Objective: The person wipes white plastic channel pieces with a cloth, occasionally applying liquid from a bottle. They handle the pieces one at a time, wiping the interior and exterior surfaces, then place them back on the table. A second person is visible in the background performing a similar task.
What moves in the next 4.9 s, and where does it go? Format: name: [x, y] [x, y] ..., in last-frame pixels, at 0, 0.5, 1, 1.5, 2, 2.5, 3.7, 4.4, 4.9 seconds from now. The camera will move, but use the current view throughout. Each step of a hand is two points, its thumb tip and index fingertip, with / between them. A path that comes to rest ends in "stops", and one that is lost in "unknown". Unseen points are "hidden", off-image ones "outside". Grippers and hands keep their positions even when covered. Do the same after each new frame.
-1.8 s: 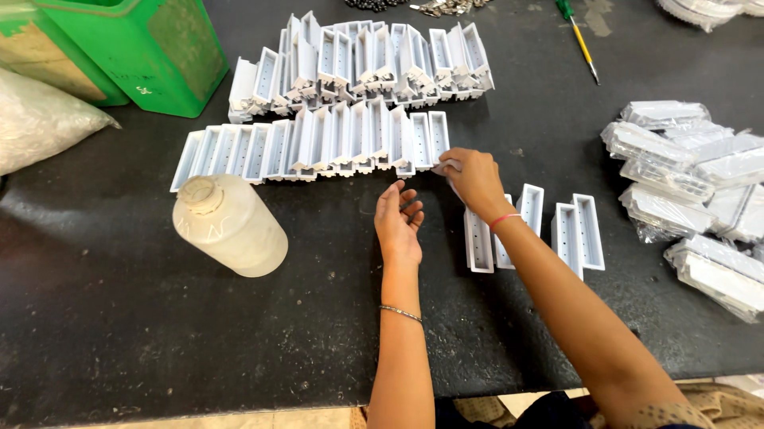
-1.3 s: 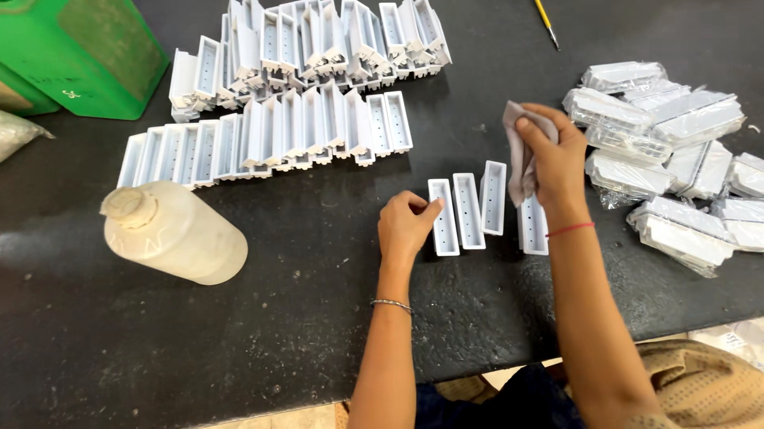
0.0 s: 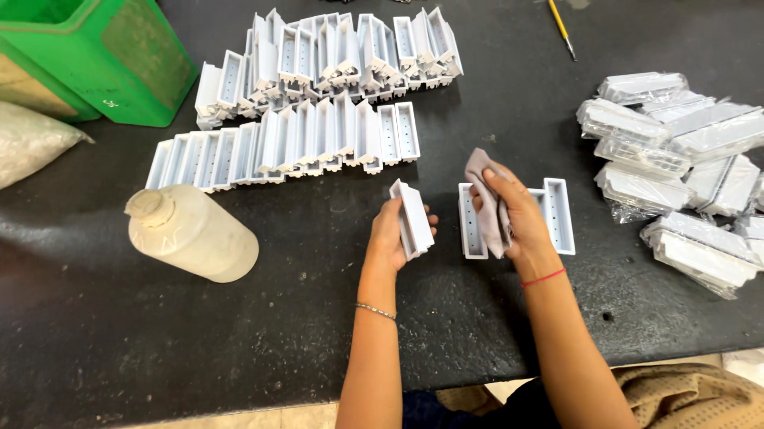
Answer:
grey wiping cloth: [488, 203] [469, 206] [455, 206] [417, 245] [414, 249] [458, 229] [441, 200] [443, 268] [443, 268]
white plastic channel piece: [412, 219] [411, 205] [426, 213] [416, 211] [412, 207] [417, 205] [432, 215] [415, 207] [403, 208]
left hand: [395, 196]/[417, 197] [392, 186]/[409, 176] [413, 185]/[428, 173] [397, 181]/[411, 171] [389, 182]/[405, 170] [394, 179]/[407, 163] [420, 184]/[425, 170] [398, 179]/[413, 169] [390, 183]/[406, 179]
right hand: [493, 171]/[480, 163] [484, 173]/[469, 162] [454, 191]/[452, 171] [428, 254]/[416, 238] [426, 261]/[417, 247] [463, 201]/[459, 186] [444, 196]/[434, 185] [468, 281]/[444, 267] [462, 281]/[450, 270]

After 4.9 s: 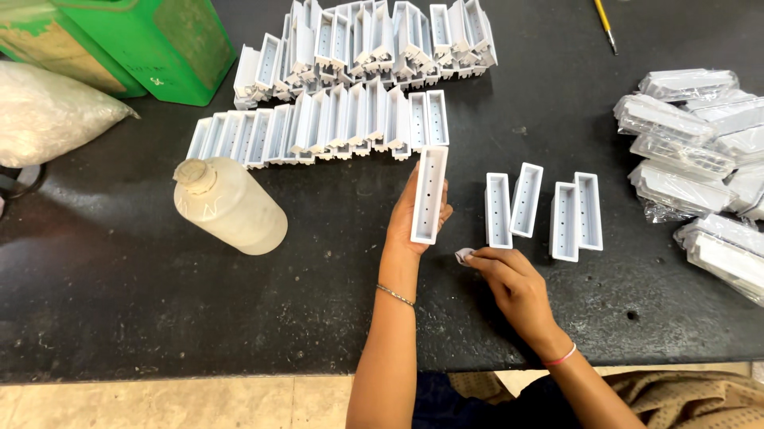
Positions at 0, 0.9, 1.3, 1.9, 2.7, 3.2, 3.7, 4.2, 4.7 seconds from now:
grey wiping cloth: [466, 256] [468, 254] [473, 253] [470, 181] [481, 279] [491, 286] [504, 218] [448, 208] [475, 279]
white plastic channel piece: [429, 195] [423, 194] [425, 194] [449, 204] [434, 195] [435, 195] [452, 201] [444, 197] [435, 190]
left hand: [417, 170]/[433, 167] [417, 171]/[438, 160] [417, 169]/[436, 161] [440, 173]/[462, 178] [416, 174]/[441, 166] [419, 170]/[436, 168] [434, 171]/[455, 163] [422, 168]/[440, 155] [410, 164]/[439, 156]
right hand: [483, 270]/[472, 258] [483, 268]/[474, 253] [486, 262]/[479, 249] [467, 180]/[464, 161] [477, 267]/[472, 254] [489, 262]/[484, 250] [504, 198]/[501, 185] [456, 216]/[442, 204] [471, 264]/[464, 253]

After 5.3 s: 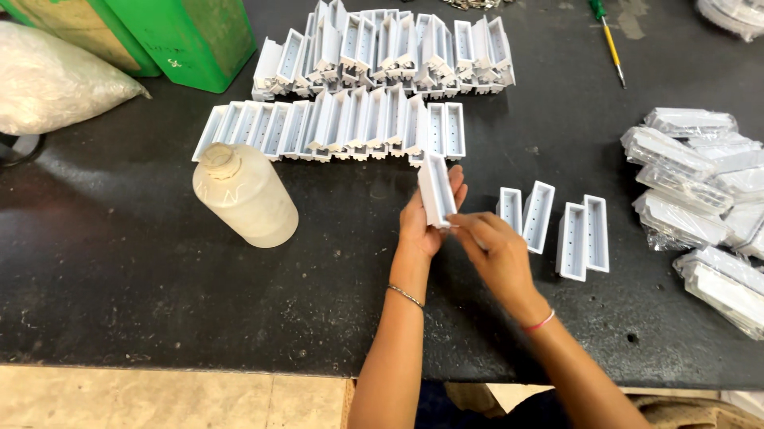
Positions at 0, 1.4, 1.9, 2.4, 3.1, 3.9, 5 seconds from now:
grey wiping cloth: [458, 230] [464, 188] [442, 200] [476, 156] [425, 189] [429, 192] [567, 157]
translucent plastic bottle: [245, 195] [245, 188] [331, 157] [413, 161] [384, 183] [394, 158] [221, 193]
white plastic channel piece: [437, 189] [435, 122] stops
left hand: [424, 178]/[444, 169] [294, 189]/[216, 214] [354, 177]/[286, 160] [416, 188]/[381, 143] [371, 211]/[353, 167] [372, 173]/[389, 122] [369, 217]/[357, 210]
right hand: [456, 230]/[454, 214] [458, 175]/[457, 163] [447, 170]/[438, 157] [474, 149]/[477, 135] [407, 178]/[411, 159] [429, 162]/[423, 151] [598, 140]/[586, 127]

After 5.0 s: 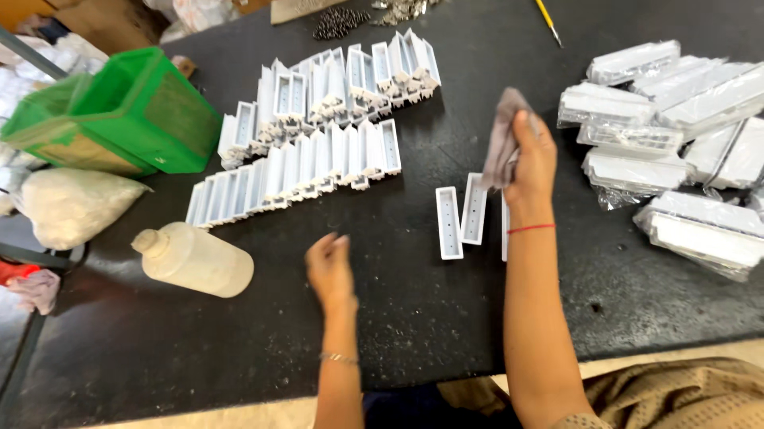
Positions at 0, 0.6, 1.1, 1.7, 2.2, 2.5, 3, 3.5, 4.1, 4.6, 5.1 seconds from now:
grey wiping cloth: [503, 138] [469, 159] [443, 179] [390, 202] [405, 197] [394, 201] [401, 201] [399, 276] [394, 204] [409, 263] [387, 258]
white plastic channel piece: [449, 223] [410, 209] [368, 205] [370, 208] [373, 207] [375, 209] [377, 209] [371, 210] [386, 216] stops
left hand: [342, 243]/[333, 239] [405, 208]/[409, 210] [363, 197]/[373, 183] [370, 191]/[382, 176] [370, 192]/[382, 178] [375, 191]/[389, 178] [374, 191]/[389, 179] [369, 190]/[382, 175] [392, 186]/[403, 172] [389, 189]/[398, 175] [385, 190]/[397, 175]
right hand: [524, 114]/[511, 104] [464, 140]/[465, 126] [450, 142]/[435, 145] [384, 181]/[373, 170] [403, 170]/[403, 156] [388, 183]/[386, 172] [394, 181]/[389, 168] [395, 254]/[382, 245] [389, 177]/[383, 163] [402, 240]/[384, 231] [402, 266]/[387, 257]

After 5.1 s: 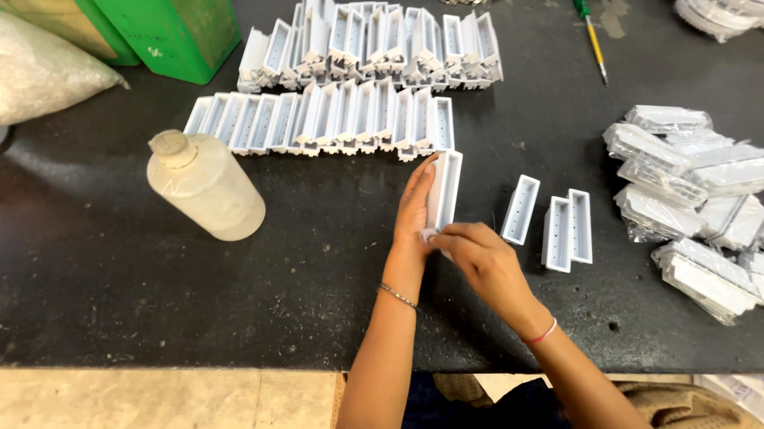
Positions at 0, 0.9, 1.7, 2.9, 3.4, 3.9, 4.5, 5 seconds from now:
grey wiping cloth: [434, 240] [468, 197] [497, 222] [493, 264] [478, 217] [468, 289] [480, 295] [470, 295]
white plastic channel piece: [444, 195] [444, 198] [454, 199] [438, 193] [446, 200] [446, 199] [431, 198] [460, 173]
left hand: [428, 169]/[439, 158] [430, 168]/[450, 160] [447, 174]/[443, 163] [426, 169]/[451, 167] [432, 175]/[455, 180] [433, 172]/[458, 163] [412, 171]/[427, 169] [459, 187]/[445, 155]
right hand: [448, 252]/[436, 238] [473, 183]/[459, 167] [503, 198]/[496, 179] [497, 234]/[488, 217] [476, 178]/[467, 161] [463, 274]/[447, 255] [482, 267]/[477, 253] [473, 264]/[467, 251]

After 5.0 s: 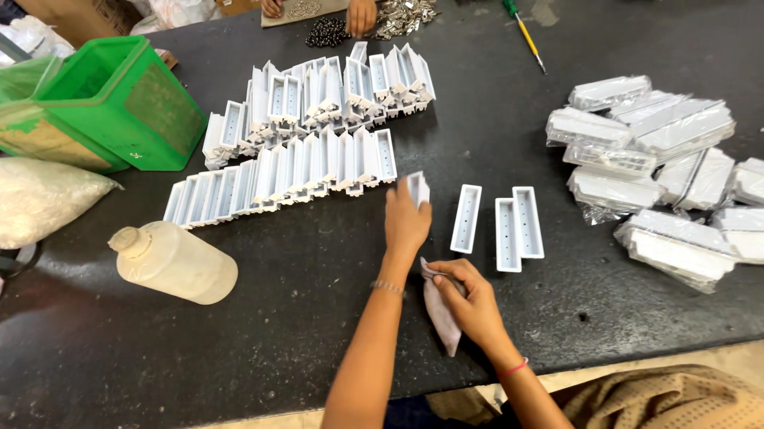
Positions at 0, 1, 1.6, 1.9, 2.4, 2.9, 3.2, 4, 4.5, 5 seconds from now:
grey wiping cloth: [441, 310] [434, 304] [438, 306] [447, 305] [471, 262] [434, 261] [450, 228] [429, 286] [445, 228] [423, 248]
white plastic channel piece: [417, 193] [399, 143] stops
white plastic channel piece: [466, 218] [466, 218] [442, 207] [377, 219] [403, 221] [409, 224] [417, 225] [409, 223] [413, 234] [412, 230]
left hand: [424, 204]/[405, 178] [411, 166]/[411, 162] [445, 194]/[438, 193] [392, 196]/[395, 193] [415, 191]/[430, 184] [422, 192]/[435, 185] [428, 195]/[443, 187] [418, 193]/[432, 184] [431, 197]/[442, 185] [425, 197]/[437, 187]
right hand: [438, 279]/[431, 268] [431, 275]/[425, 264] [434, 277]/[426, 266] [443, 277]/[437, 265] [474, 229]/[470, 217] [433, 232]/[420, 221] [447, 194]/[439, 187] [432, 256]/[420, 245] [437, 202]/[426, 190] [421, 238]/[410, 228]

